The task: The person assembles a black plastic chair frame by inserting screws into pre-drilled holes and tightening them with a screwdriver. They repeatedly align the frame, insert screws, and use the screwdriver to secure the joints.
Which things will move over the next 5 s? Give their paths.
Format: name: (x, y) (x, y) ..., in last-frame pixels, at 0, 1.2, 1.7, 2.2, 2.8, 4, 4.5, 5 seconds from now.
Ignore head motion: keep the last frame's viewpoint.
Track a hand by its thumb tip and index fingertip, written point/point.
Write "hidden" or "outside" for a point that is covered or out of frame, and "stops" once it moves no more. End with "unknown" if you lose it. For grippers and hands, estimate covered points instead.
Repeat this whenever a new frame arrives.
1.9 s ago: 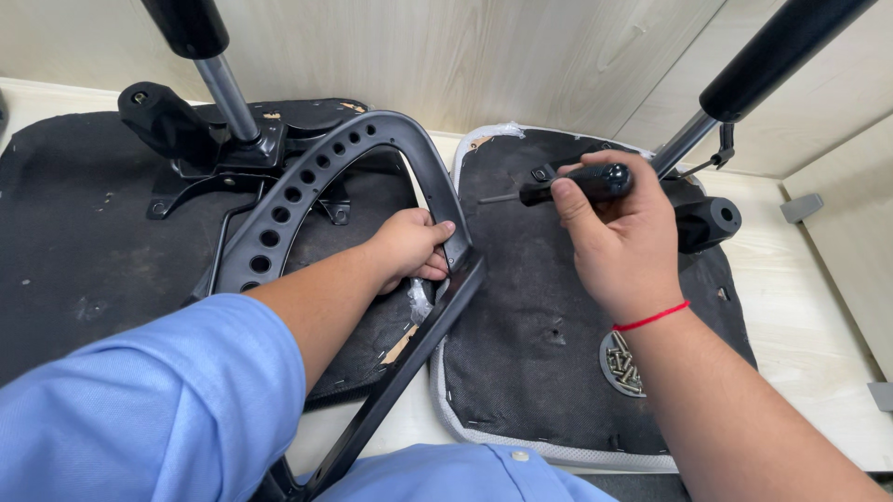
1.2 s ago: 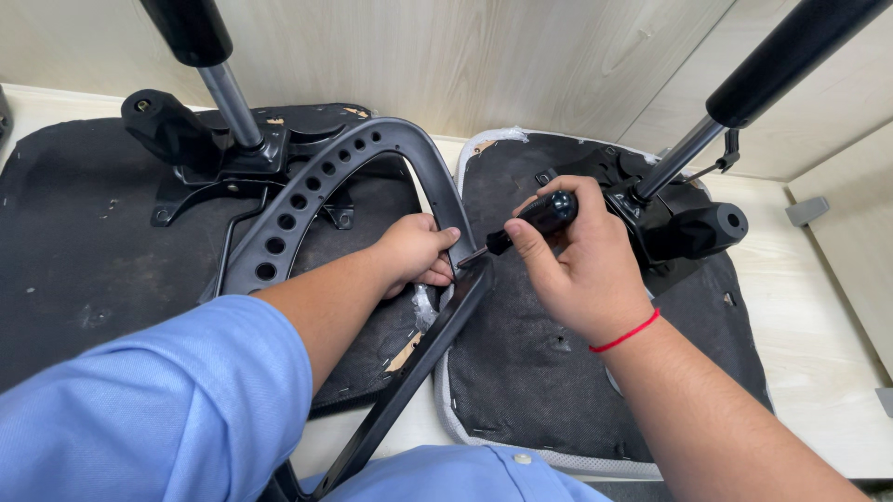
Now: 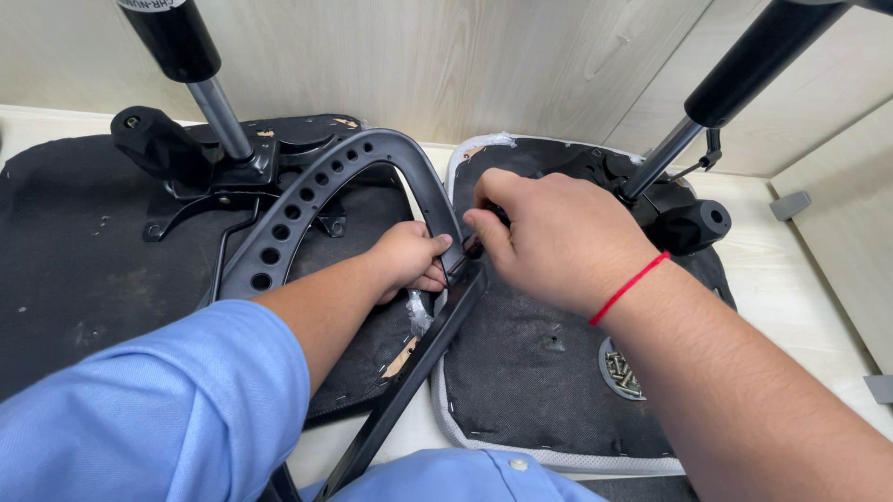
black-handled screwdriver: (477, 243) (484, 228) (485, 226) (479, 233) (471, 237) (474, 235) (476, 235) (471, 240)
right hand: (472, 218)/(487, 214) (502, 228)/(495, 196) (506, 225)/(493, 194) (494, 227)/(488, 205) (485, 240)/(474, 210) (478, 246)/(487, 227) (467, 255)/(482, 222) (463, 262)/(480, 230)

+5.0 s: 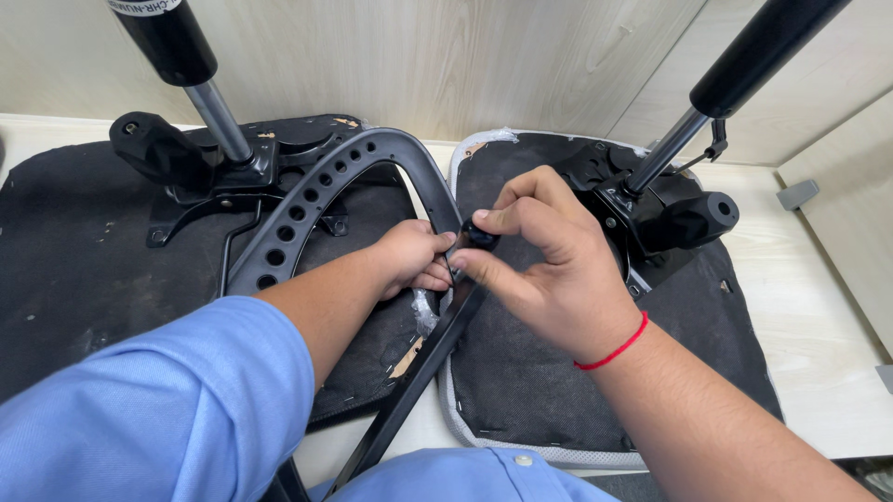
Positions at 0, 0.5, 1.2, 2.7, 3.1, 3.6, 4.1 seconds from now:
black-handled screwdriver: (474, 240) (476, 237) (475, 235) (483, 255) (488, 230) (493, 241) (492, 232)
right hand: (467, 261)/(483, 230) (467, 257)/(481, 222) (474, 258)/(478, 221) (481, 269)/(463, 223) (471, 239)/(475, 190) (497, 218)/(520, 203) (489, 217)/(499, 186)

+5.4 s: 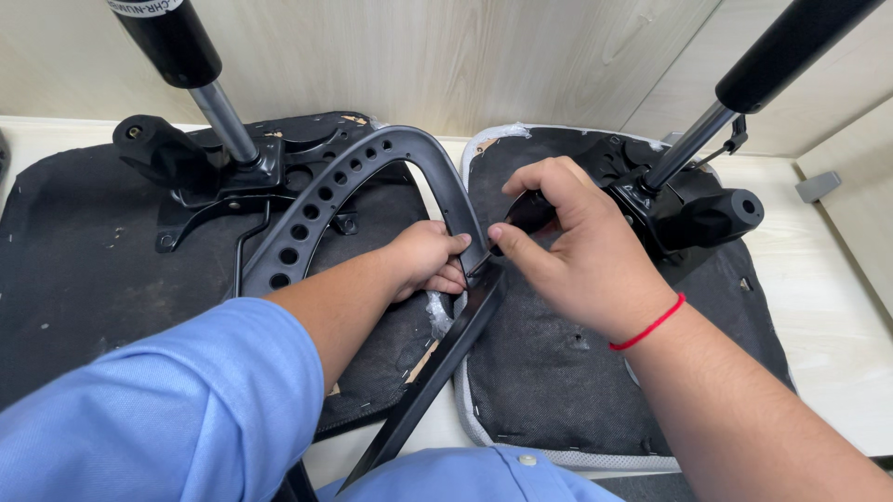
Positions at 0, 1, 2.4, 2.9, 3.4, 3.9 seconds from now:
black-handled screwdriver: (515, 227) (598, 178) (536, 254) (543, 272) stops
black plastic armrest frame with holes: (386, 144) (384, 154) (395, 170) stops
small dark screw: hidden (475, 213) (490, 242) (540, 266) hidden hidden
left hand: (467, 235)/(468, 251) (464, 232)/(443, 201) (489, 247)/(494, 247) (536, 276)/(543, 264) (496, 283)/(491, 260) (430, 291)/(418, 282)
right hand: (506, 234)/(511, 196) (645, 152)/(690, 114) (538, 267)/(543, 260) (542, 268)/(536, 274) (659, 312)/(667, 320) (687, 349)/(693, 351)

